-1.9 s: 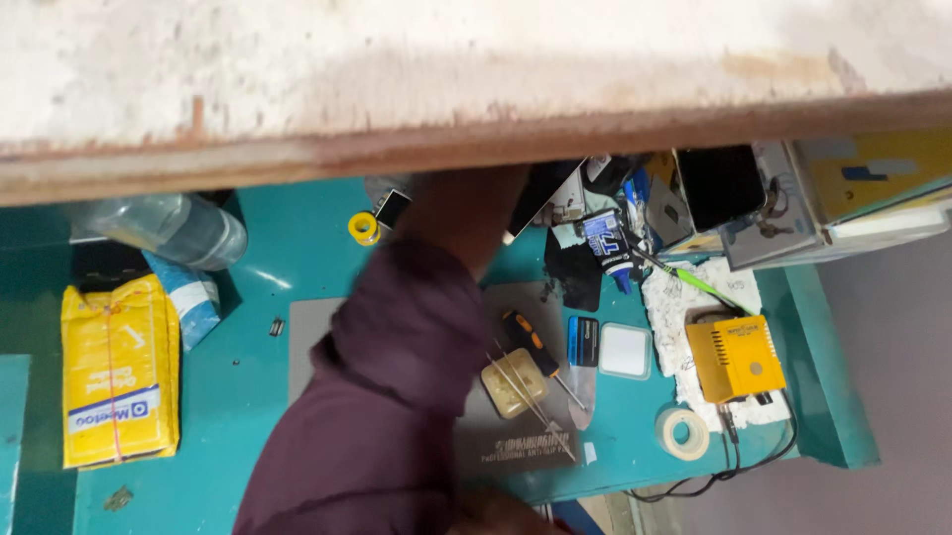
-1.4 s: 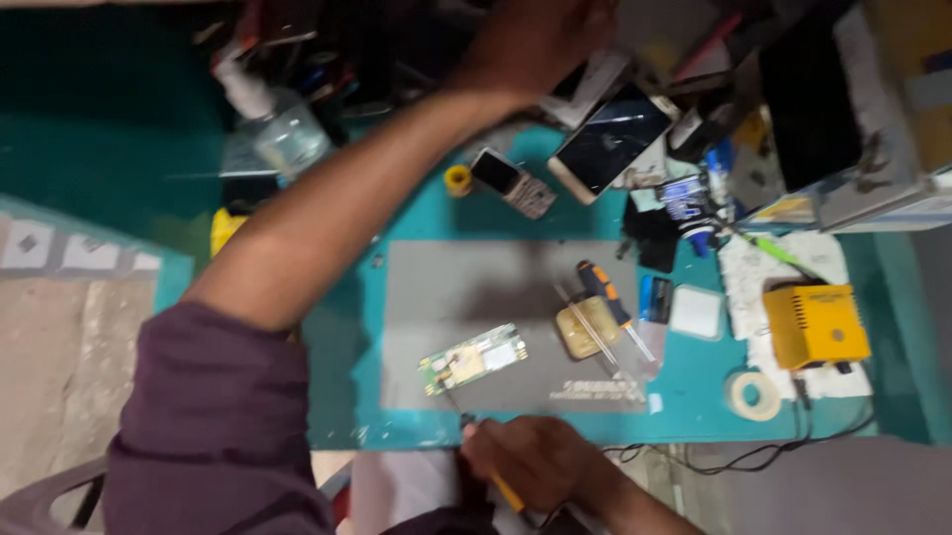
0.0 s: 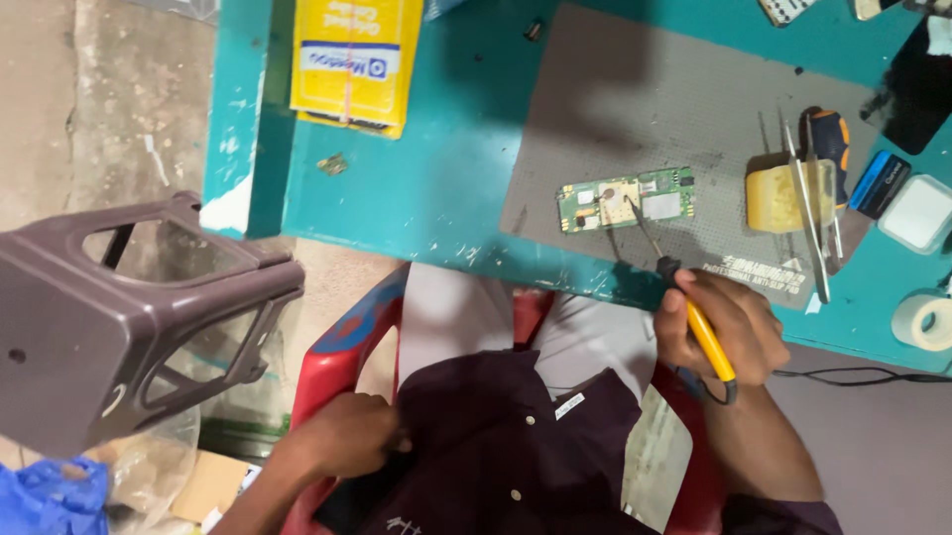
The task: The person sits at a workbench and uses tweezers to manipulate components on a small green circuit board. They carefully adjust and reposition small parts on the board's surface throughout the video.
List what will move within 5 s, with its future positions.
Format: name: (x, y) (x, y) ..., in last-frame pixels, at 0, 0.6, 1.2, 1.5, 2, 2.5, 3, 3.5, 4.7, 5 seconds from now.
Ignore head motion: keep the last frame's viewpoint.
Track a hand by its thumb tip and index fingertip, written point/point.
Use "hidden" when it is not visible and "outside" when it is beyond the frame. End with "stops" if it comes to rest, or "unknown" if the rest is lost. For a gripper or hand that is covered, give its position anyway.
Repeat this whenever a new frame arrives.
yellow-handled soldering iron: (684, 294) (660, 294) (650, 299) (647, 302) (636, 317) (622, 333) (606, 328) (602, 328) (611, 337) (626, 349)
left hand: (379, 445)/(397, 441) (384, 451)/(383, 436) (472, 412)/(476, 400) (489, 413)/(489, 382) (551, 347)/(561, 318) (616, 357)/(633, 334) (601, 351)/(617, 330) (599, 351)/(615, 331) (607, 364)/(621, 344) (625, 374)/(639, 355)
right hand: (674, 282)/(690, 275) (652, 272)/(662, 272) (642, 277)/(651, 273) (638, 284)/(648, 280) (623, 307)/(631, 305) (690, 374)/(691, 359) outside outside outside outside

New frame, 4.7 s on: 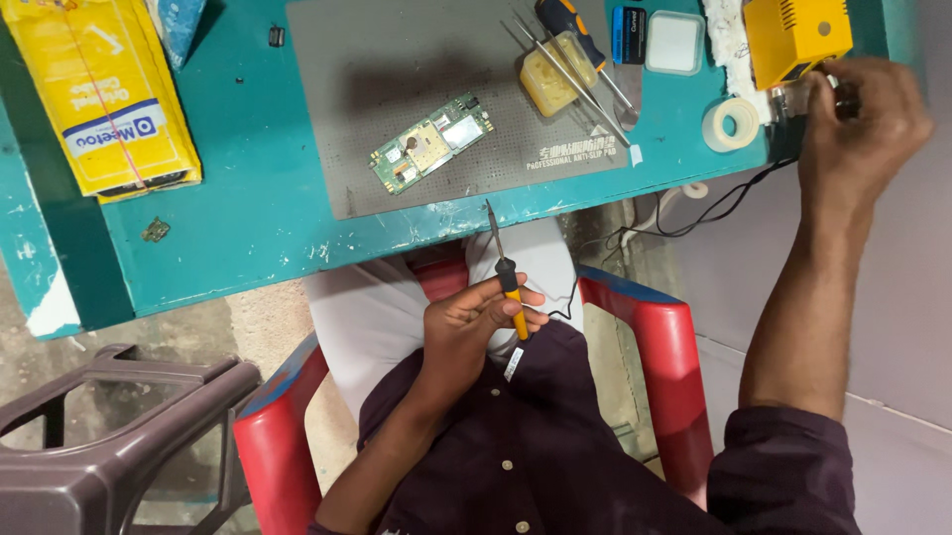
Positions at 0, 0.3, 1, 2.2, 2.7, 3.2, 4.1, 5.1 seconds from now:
yellow-handled soldering iron: (509, 278) (526, 281) (801, 240) (868, 103) (884, 84) hidden hidden (882, 108)
green circuit board: (431, 144) (431, 144) (431, 144) (431, 144) (431, 144) (468, 148) (464, 178) (426, 195)
left hand: (513, 302)/(524, 279) (533, 302)/(542, 280) (673, 289)/(673, 259) (515, 324)/(522, 301) (499, 322)/(504, 301) (436, 224)/(408, 173) (433, 219)/(409, 154) (408, 193)/(387, 151)
right hand: (828, 100)/(828, 88) (821, 107)/(825, 102) (795, 278)/(818, 262) (871, 172)/(887, 147) (893, 138)/(901, 122) (802, 154)/(809, 139) (493, 202)/(500, 135) (605, 168)/(663, 101)

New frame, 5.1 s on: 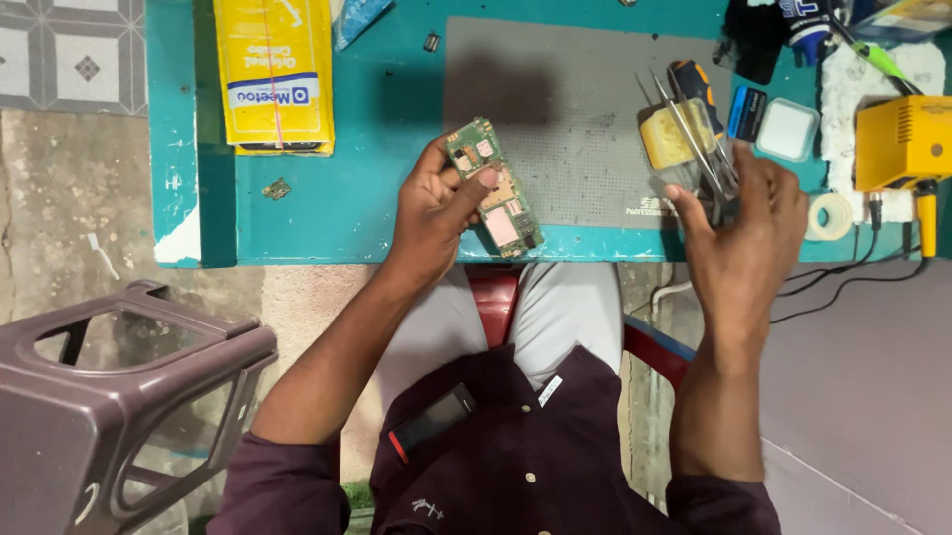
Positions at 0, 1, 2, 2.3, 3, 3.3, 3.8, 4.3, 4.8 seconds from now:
green circuit board: (494, 187) (496, 189) (502, 184) (511, 183) (513, 185) (517, 186) (513, 185) stops
metal tweezers: (689, 137) (834, 85) (919, 111) (814, 244) (647, 255) (589, 260) (571, 267) stops
small yellow flux box: (677, 134) (804, 111) (817, 104) stops
left hand: (492, 178)/(479, 137) (486, 176)/(477, 137) (513, 188)/(491, 130) (516, 176)/(501, 133) (501, 159)/(503, 136) (508, 160)/(502, 136) (503, 161)/(503, 136) (505, 162)/(505, 136) (495, 157)/(508, 144)
right hand: (669, 203)/(737, 158) (777, 126)/(846, 115) (885, 130)/(899, 128) (849, 231)/(824, 220) (655, 259)/(649, 227) (598, 264)/(602, 235) (573, 264)/(582, 243) (574, 251)/(580, 229) (571, 252)/(573, 233)

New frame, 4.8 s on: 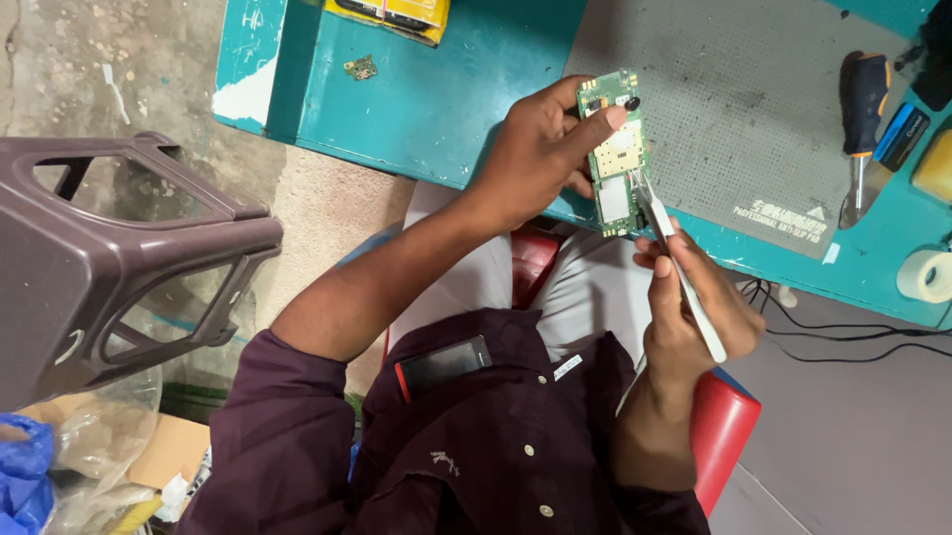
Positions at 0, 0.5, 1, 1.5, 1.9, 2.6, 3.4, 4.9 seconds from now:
green circuit board: (614, 153) (607, 173) (580, 180) (579, 184) (582, 185) (583, 180) stops
metal tweezers: (681, 269) (723, 286) (675, 294) (671, 302) (672, 310) (652, 311) (666, 283) (650, 305)
left hand: (619, 116)/(626, 105) (617, 122)/(633, 110) (613, 134)/(643, 115) (612, 137)/(644, 116) (612, 140)/(640, 120) (613, 140)/(632, 104) stops
right hand: (664, 248)/(676, 229) (720, 298)/(743, 269) (649, 276)/(669, 266) (646, 274)/(672, 268) (637, 276)/(663, 271) (625, 268)/(641, 267) (645, 277)/(665, 251) (624, 283)/(644, 266)

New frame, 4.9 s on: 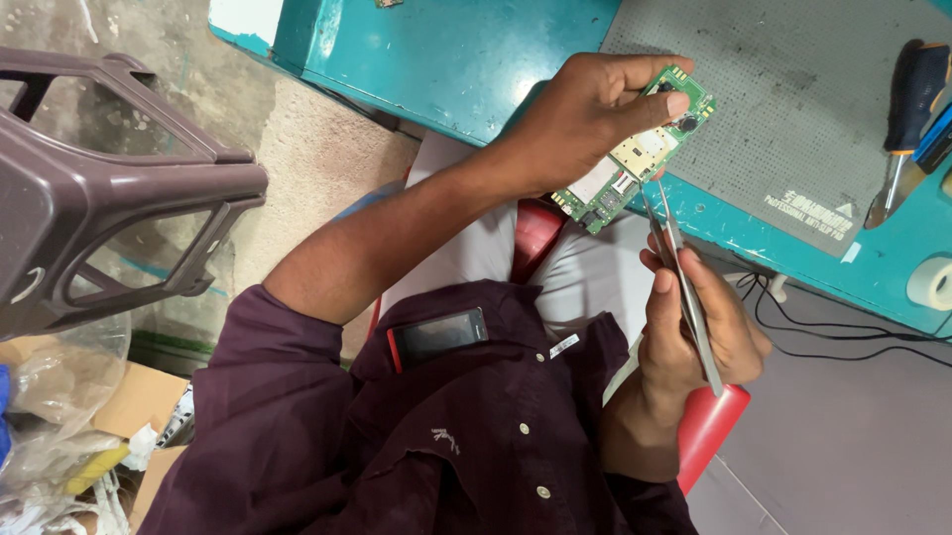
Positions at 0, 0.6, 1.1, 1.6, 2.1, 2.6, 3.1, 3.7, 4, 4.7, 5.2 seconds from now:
green circuit board: (634, 150) (635, 148) (638, 143) (638, 140) (638, 147) (634, 159) (630, 163) (621, 167) (622, 164) stops
metal tweezers: (689, 290) (683, 289) (680, 277) (672, 268) (674, 251) (702, 286) (713, 286) (748, 292) (726, 294) (715, 283) (720, 276)
left hand: (684, 107)/(692, 63) (682, 104)/(692, 58) (682, 96)/(685, 51) (681, 89)/(686, 52) (683, 99)/(694, 80) (689, 109)/(700, 89) (689, 126)/(701, 104) (683, 134)/(696, 108) (682, 127)/(694, 108) (681, 121)/(697, 110) (685, 117)/(699, 106)
right hand: (664, 264)/(687, 249) (661, 263)/(685, 248) (664, 256)/(685, 241) (660, 253)/(680, 235) (659, 243)/(677, 229) (690, 280)/(711, 258) (692, 261)/(711, 242) (693, 245)/(713, 225) (681, 246)/(693, 231) (680, 245)/(695, 229) (699, 251)/(713, 230)

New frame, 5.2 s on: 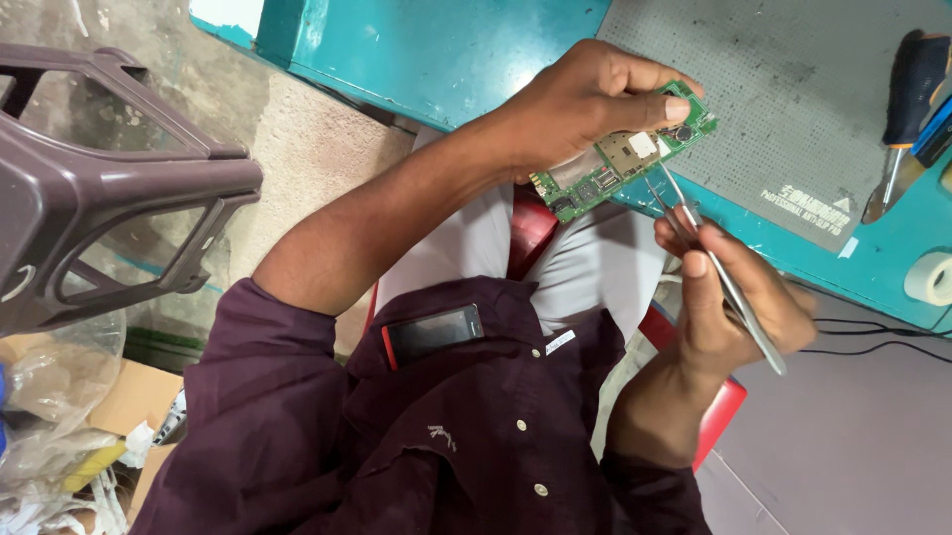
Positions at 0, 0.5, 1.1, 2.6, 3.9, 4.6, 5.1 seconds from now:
metal tweezers: (720, 270) (693, 244) (696, 243) (683, 233) (665, 285) (644, 258) (645, 262)
left hand: (684, 110)/(698, 99) (686, 110)/(718, 70) (686, 113)/(716, 67) (687, 130)/(719, 85) (681, 108)/(711, 72) (679, 117)/(704, 89) (675, 110)/(700, 86)
right hand: (699, 246)/(713, 225) (717, 250)/(703, 214) (718, 243)/(702, 209) (713, 236)/(693, 210) (653, 270)/(664, 270) (630, 238)/(630, 252) (632, 244)/(631, 255)

